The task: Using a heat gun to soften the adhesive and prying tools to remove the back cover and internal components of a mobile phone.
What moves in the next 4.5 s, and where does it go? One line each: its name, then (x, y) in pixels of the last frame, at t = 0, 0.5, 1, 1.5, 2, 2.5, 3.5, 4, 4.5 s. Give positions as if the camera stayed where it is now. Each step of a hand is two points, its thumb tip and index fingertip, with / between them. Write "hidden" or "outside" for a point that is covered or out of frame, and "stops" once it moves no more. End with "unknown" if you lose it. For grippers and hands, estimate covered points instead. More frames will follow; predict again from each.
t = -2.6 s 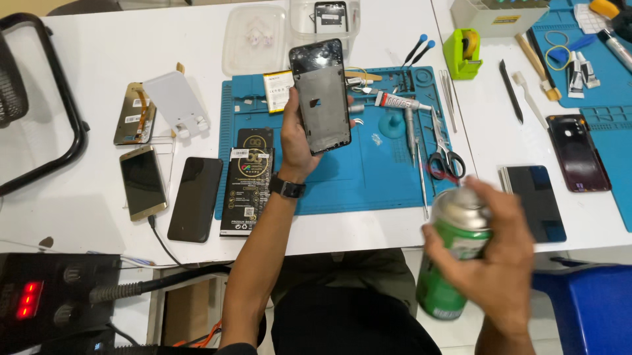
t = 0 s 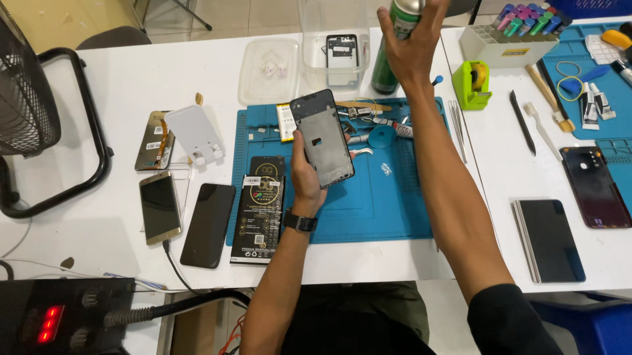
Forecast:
black and grey phone frame: (322, 138) (336, 114) (308, 135) (294, 128) (304, 120) (308, 125) (347, 142) (364, 144) (358, 145)
green spray can: (395, 44) (395, 39) (390, 64) stops
wooden toothbrush: (361, 106) (361, 106) (340, 104) (340, 100) (354, 170) (364, 175) (348, 197) (355, 156) (354, 171)
left hand: (298, 138)/(331, 124) (313, 112)/(339, 101) (283, 132)/(319, 122) (267, 134)/(301, 113) (271, 131)/(314, 101) (281, 136)/(319, 107) (321, 142)/(363, 128) (335, 152)/(366, 141) (314, 147)/(372, 139)
right hand: (374, 7)/outside (379, 34)/outside (341, 106)/(344, 108) (351, 113)/(346, 105) (359, 198)/(349, 186) (367, 206)/(357, 195) (364, 213)/(350, 196) (365, 185)/(354, 167) (365, 206)/(355, 189)

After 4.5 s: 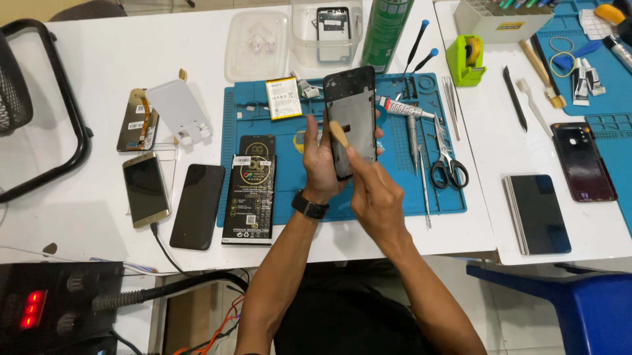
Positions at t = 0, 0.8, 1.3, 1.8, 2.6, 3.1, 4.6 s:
black and grey phone frame: (352, 118) (330, 110) (324, 112) (331, 108) (322, 111) (315, 110) (331, 117)
wooden toothbrush: (348, 146) (334, 160) (432, 164) (344, 174) (340, 197) (419, 179) (353, 206)
left hand: (307, 121)/(366, 111) (299, 122)/(348, 110) (293, 116)/(338, 93) (308, 124)/(344, 102) (291, 120)/(333, 94) (283, 118)/(320, 88) (302, 116)/(354, 101)
right hand: (359, 182)/(349, 164) (332, 156)/(331, 159) (420, 164)/(429, 162) (339, 162)/(337, 159) (336, 174)/(336, 170) (396, 169)/(397, 174) (347, 178)/(336, 179)

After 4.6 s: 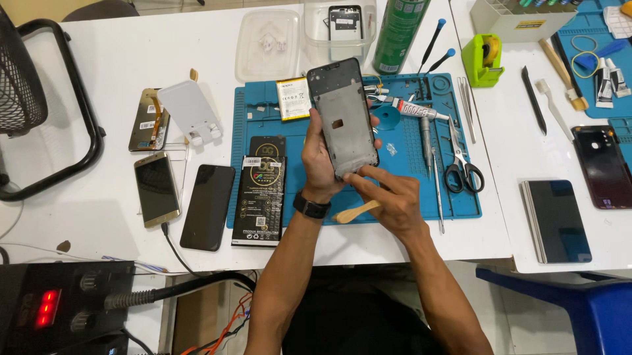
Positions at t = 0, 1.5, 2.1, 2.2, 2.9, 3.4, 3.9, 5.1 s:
black and grey phone frame: (343, 118) (351, 119) (366, 123) (369, 125) (342, 119) (358, 123) (351, 119) (356, 121)
wooden toothbrush: (363, 209) (435, 180) (367, 216) (373, 215) (452, 181) (365, 214) (427, 199) (369, 209)
left hand: (314, 117)/(367, 102) (324, 118)/(371, 103) (334, 119)/(392, 116) (336, 120)/(394, 117) (313, 114)/(359, 97) (326, 115)/(385, 112) (322, 120)/(370, 106) (322, 113)/(381, 109)
right hand: (358, 181)/(347, 181) (430, 173)/(429, 167) (371, 185)/(362, 184) (374, 185)/(366, 185) (443, 165)/(440, 172) (370, 183)/(361, 181) (404, 177)/(408, 180) (371, 181)/(367, 180)

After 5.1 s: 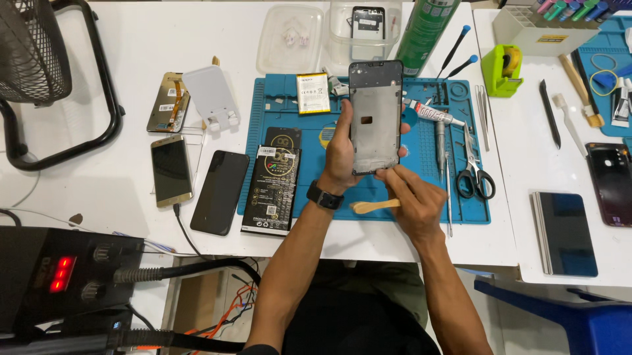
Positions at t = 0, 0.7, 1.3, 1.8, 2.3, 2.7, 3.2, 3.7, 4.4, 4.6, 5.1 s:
wooden toothbrush: (380, 205) (381, 207) (411, 201) (409, 203) (413, 207) (405, 198) (431, 167) (447, 166) (396, 169) (446, 163) (424, 166)
left hand: (342, 106)/(401, 107) (342, 107)/(401, 109) (341, 109)/(397, 104) (348, 109)/(402, 107) (342, 110)/(394, 103) (346, 110)/(400, 106) (338, 114)/(391, 102) (341, 119)/(394, 111) (351, 117)/(400, 110) (339, 115)/(389, 104) (337, 118)/(391, 109)
right hand: (384, 177)/(381, 176) (390, 178)/(384, 176) (405, 178)/(411, 172) (397, 184)/(394, 184) (399, 183)/(402, 177) (404, 175)/(400, 176) (396, 169)/(402, 169) (448, 160)/(439, 168) (407, 161)/(404, 158) (440, 158)/(429, 171) (400, 159)/(406, 153)

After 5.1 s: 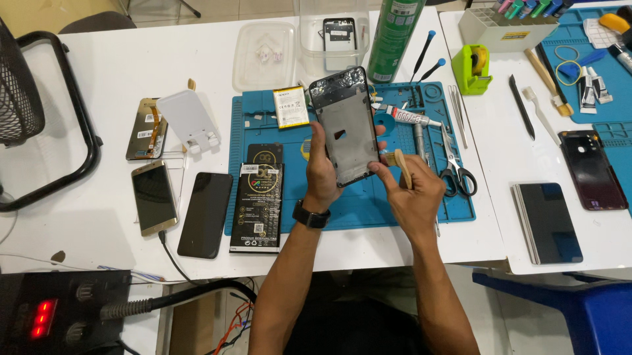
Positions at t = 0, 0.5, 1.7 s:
wooden toothbrush: (404, 171) (436, 160) (385, 173)
right hand: (380, 166)/(386, 160) (430, 152)/(422, 171) (393, 183)/(389, 184)

